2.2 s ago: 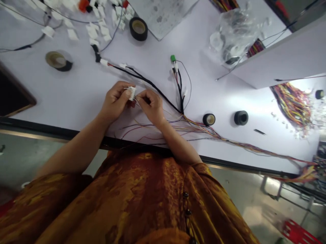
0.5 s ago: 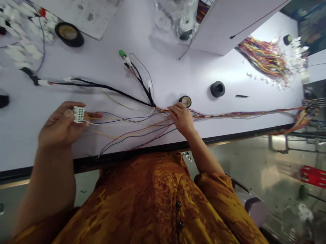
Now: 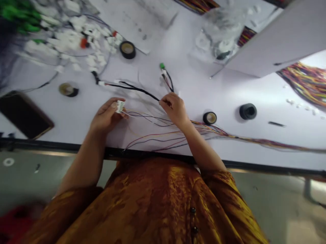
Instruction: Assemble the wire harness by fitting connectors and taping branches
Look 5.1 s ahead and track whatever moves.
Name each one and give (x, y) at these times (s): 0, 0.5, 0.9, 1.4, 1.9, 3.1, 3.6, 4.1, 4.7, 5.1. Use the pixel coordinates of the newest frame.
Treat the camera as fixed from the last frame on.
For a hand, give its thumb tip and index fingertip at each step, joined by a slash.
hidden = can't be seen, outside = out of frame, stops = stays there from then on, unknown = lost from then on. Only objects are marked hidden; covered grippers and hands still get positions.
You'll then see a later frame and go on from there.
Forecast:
branched multicolored wire harness: (176, 110) (168, 115) (166, 116) (168, 116) (169, 116) (172, 123) (175, 121) (172, 122) (173, 121) (173, 124)
left hand: (118, 104)/(123, 101) (111, 98)/(120, 97) (112, 98)/(121, 99) (118, 101)/(123, 100) (125, 105)/(128, 104) (118, 99)/(119, 101) stops
right hand: (160, 102)/(161, 106) (120, 97)/(122, 100) (128, 105)/(132, 110) (130, 104)/(133, 109) (131, 110)/(134, 114) (143, 112)/(143, 114) (165, 148)/(165, 145) (142, 156)/(143, 157) (145, 124)/(146, 124) (132, 120)/(137, 121)

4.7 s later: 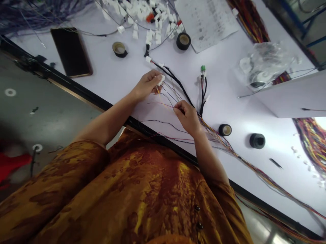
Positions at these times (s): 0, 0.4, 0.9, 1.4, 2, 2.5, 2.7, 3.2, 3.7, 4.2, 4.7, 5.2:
left hand: (163, 76)/(161, 79) (165, 76)/(161, 78) (164, 77)/(162, 79) (163, 75)/(160, 79) (164, 76)/(162, 79) (163, 74)/(166, 78) (163, 74)/(166, 78) (166, 76)/(167, 79) (168, 78)/(167, 80) (165, 77)/(166, 80) (165, 76)/(166, 79) (167, 79)/(168, 81)
right hand: (174, 109)/(175, 110) (172, 99)/(174, 102) (196, 90)/(194, 95) (165, 107)/(165, 107) (145, 122)/(149, 125) (168, 84)/(170, 90) (167, 87)/(169, 92) (167, 89)/(168, 91) (169, 90)/(170, 95) (192, 76)/(190, 82) (170, 88)/(173, 93) (168, 90)/(170, 95)

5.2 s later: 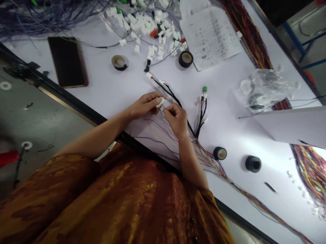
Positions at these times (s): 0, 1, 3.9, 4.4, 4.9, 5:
right hand: (165, 110)/(167, 115) (167, 110)/(167, 116) (215, 161)/(212, 160) (219, 163)/(213, 156) (215, 161)/(210, 156) (210, 158)/(209, 157)

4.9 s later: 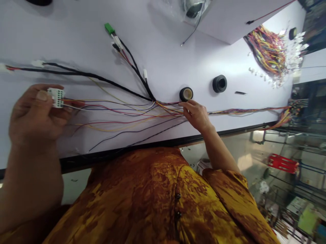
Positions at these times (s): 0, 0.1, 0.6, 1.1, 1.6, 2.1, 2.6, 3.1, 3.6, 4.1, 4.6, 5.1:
white multi-pin connector: (56, 98) (56, 98) (57, 95) (55, 93) (43, 96) (44, 94) (50, 97) (64, 98) (50, 97) (34, 95) (32, 107) (28, 109)
branched multicolored wire harness: (155, 101) (155, 101) (156, 97) (143, 103) (134, 102) (132, 101) (131, 101) (136, 100) (142, 99) (147, 98) (151, 101) (153, 103)
black tape roll with tan core: (186, 95) (186, 95) (186, 95) (186, 95) (186, 95) (186, 95) (186, 95) (186, 95) (186, 95) (186, 95) (186, 95) (163, 90)
left hand: (48, 95)/(58, 91) (52, 94)/(62, 92) (51, 88)/(58, 89) (49, 86)/(55, 86) (28, 90)/(54, 87) (30, 88)/(56, 88) (43, 92)/(61, 91) (61, 94)/(71, 92) (44, 93)/(54, 91) (38, 105)/(50, 93) (61, 109)/(65, 112) (56, 106)/(57, 109)
right hand: (185, 109)/(179, 107) (180, 109)/(179, 109) (176, 91)/(174, 95) (237, 70)/(218, 91) (50, 88)/(51, 88) (67, 98)/(85, 106) (68, 97)/(80, 104) (74, 99)/(83, 105) (69, 106)/(67, 94) (83, 101)/(92, 104) (86, 112)/(84, 109) (182, 81)/(181, 74)

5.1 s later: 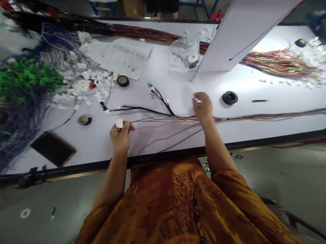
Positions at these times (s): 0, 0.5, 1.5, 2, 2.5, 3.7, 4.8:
white multi-pin connector: (119, 123) (121, 120) (119, 118) (119, 116) (116, 118) (132, 128) (138, 137)
black tape roll with tan core: (179, 106) (152, 105) (136, 111) (136, 123) (143, 116) (152, 113) (166, 113)
left hand: (128, 122)/(128, 124) (129, 119)/(130, 124) (128, 118)/(127, 121) (127, 116)/(124, 116) (122, 115)/(119, 120) (145, 121)/(146, 122) (166, 126)/(162, 125)
right hand: (192, 101)/(190, 97) (151, 100)/(152, 97) (130, 106)/(134, 105) (140, 135)/(137, 135) (142, 118)/(138, 113) (152, 113)/(151, 107) (166, 113)/(166, 108)

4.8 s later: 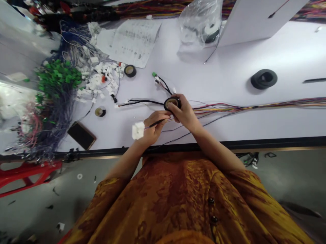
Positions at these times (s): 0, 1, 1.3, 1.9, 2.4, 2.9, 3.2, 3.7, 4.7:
white multi-pin connector: (138, 130) (125, 120) (125, 126) (127, 123) (124, 98) (154, 124) (139, 95) (139, 82) (132, 97)
branched multicolored wire harness: (183, 108) (183, 109) (181, 111) (177, 110) (178, 108) (178, 105) (181, 112) (177, 106) (183, 107)
black tape roll with tan core: (172, 104) (170, 109) (169, 111) (169, 105) (177, 106) (169, 102) (166, 117) (180, 104) hidden
left hand: (167, 119)/(165, 119) (166, 116)/(167, 117) (165, 121)/(167, 120) (162, 117)/(164, 117) (165, 98)/(165, 103) (172, 112)/(175, 115) (167, 104)/(168, 109) (175, 103)/(175, 106) (170, 109)/(169, 111)
right hand: (171, 104)/(171, 98) (170, 103)/(174, 99) (174, 104)/(175, 104) (169, 101)/(170, 100) (179, 113)/(176, 99) (175, 103)/(174, 95) (173, 121)/(171, 101) (176, 112)/(174, 99) unknown

